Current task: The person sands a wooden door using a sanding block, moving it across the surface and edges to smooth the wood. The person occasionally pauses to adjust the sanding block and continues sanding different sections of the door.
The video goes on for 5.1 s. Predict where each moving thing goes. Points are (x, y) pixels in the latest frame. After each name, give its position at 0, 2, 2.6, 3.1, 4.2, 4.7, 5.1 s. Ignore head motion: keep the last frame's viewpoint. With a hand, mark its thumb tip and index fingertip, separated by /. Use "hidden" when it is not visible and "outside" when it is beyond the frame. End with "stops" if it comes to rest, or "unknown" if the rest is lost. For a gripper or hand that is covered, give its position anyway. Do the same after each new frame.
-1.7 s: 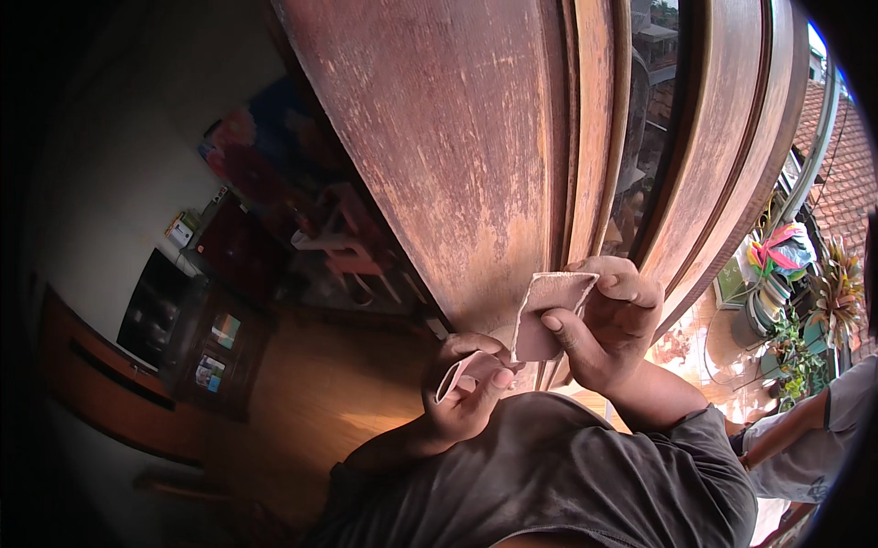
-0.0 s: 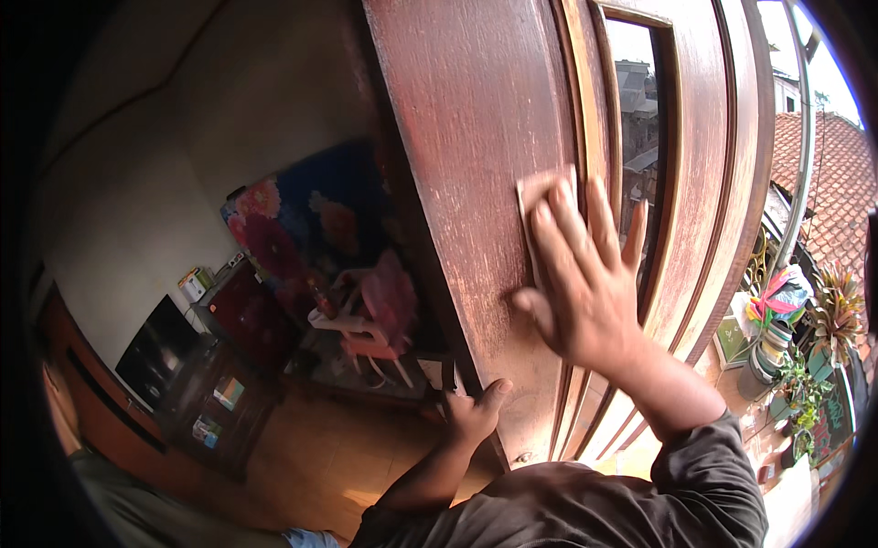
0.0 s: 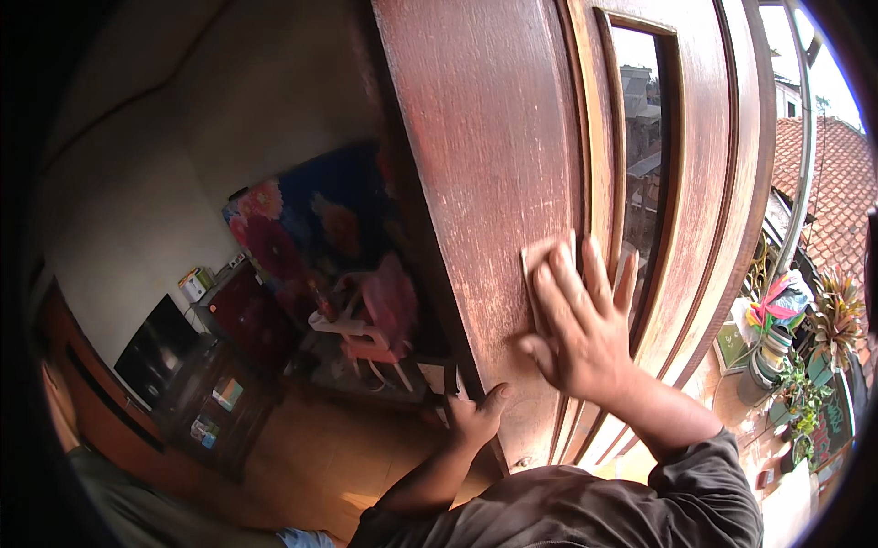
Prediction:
flat folded sandpaper pad: (545, 274) hidden hidden (721, 274) (693, 220) (705, 182) (721, 12)
wooden door with glass pane: (648, 240) (647, 203) (653, 196) (642, 209) (495, 273) (502, 253) (536, 217)
left hand: (508, 385)/(475, 346) (496, 373)/(456, 353) (510, 376)/(462, 355) (479, 396)/(452, 375) (393, 400)/(376, 394) (402, 399)/(390, 386) (417, 394)/(408, 385)
right hand: (507, 340)/(526, 258) (769, 267)/(774, 237) (707, 262)/(719, 244) (708, 276)/(721, 253) (688, 247)/(694, 212) (698, 213)/(705, 172) (718, 34)/(723, 4)

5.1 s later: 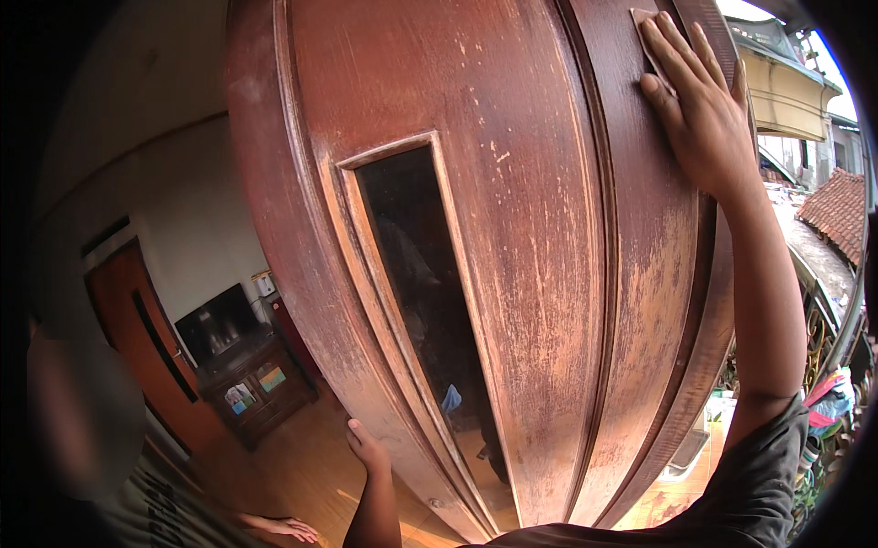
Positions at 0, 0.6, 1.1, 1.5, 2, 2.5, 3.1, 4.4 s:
flat folded sandpaper pad: (652, 44) (673, 156) (672, 256) hidden hidden hidden (651, 175) (646, 316)
curled sandpaper piece: hidden (306, 350) (270, 296) (273, 301) (272, 301) (277, 303) (280, 306) (284, 307)
wooden door with glass pane: (466, 315) (465, 321) (450, 323) (448, 323) (458, 318) (471, 323) (471, 324) (471, 333)
left hand: (347, 421)/(356, 415) (317, 337)/(314, 325) (298, 289)/(282, 281) (295, 289)/(280, 279) (297, 292)/(283, 282) (300, 291)/(286, 281) (300, 290)/(285, 282) (299, 291)/(288, 288)
right hand: (649, 85)/(655, 28) (574, 57)/outside (602, 336)/(660, 236) (588, 135)/(644, 43) (579, 35)/outside (574, 208)/(639, 98) (581, 259)/(644, 162) (578, 370)/(638, 294)

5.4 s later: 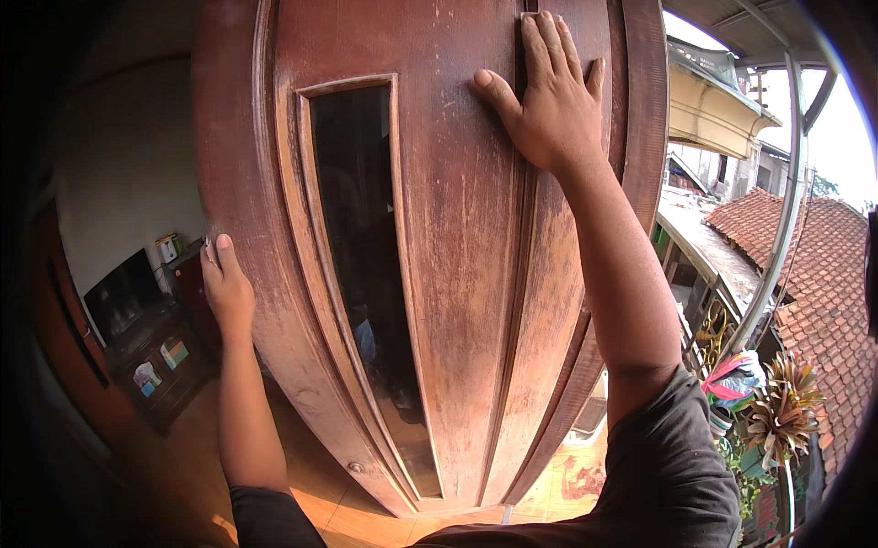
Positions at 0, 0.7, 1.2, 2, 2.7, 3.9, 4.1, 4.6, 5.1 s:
flat folded sandpaper pad: (536, 27) (540, 30) hidden hidden hidden (540, 274) hidden hidden hidden
wooden door with glass pane: (405, 260) (412, 255) (412, 257) (405, 263) (390, 270) (395, 275) (394, 275) (394, 278) (388, 279)
right hand: (482, 99)/(538, 36) (487, 107)/(543, 38) (479, 105)/(529, 38) (489, 51)/(537, 5) (502, 43)/(553, 1) (494, 328)/(534, 265) (496, 104)/(551, 44) (503, 349)/(544, 293) (502, 52)/(561, 8)

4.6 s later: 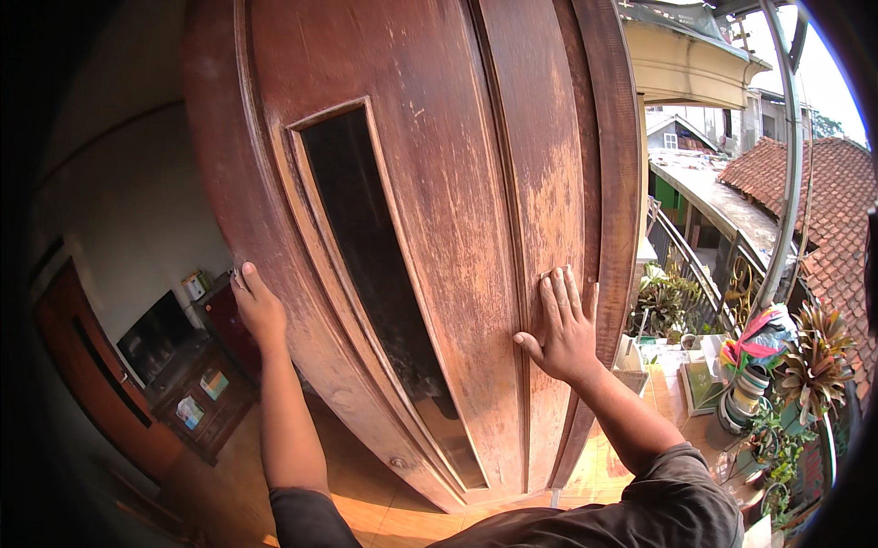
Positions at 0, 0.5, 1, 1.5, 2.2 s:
flat folded sandpaper pad: hidden hidden (529, 170) (526, 141) hidden
right hand: (513, 327)/(545, 268) (459, 54)/(505, 0) (489, 239)/(525, 166) (478, 214)/(522, 143) (461, 45)/outside

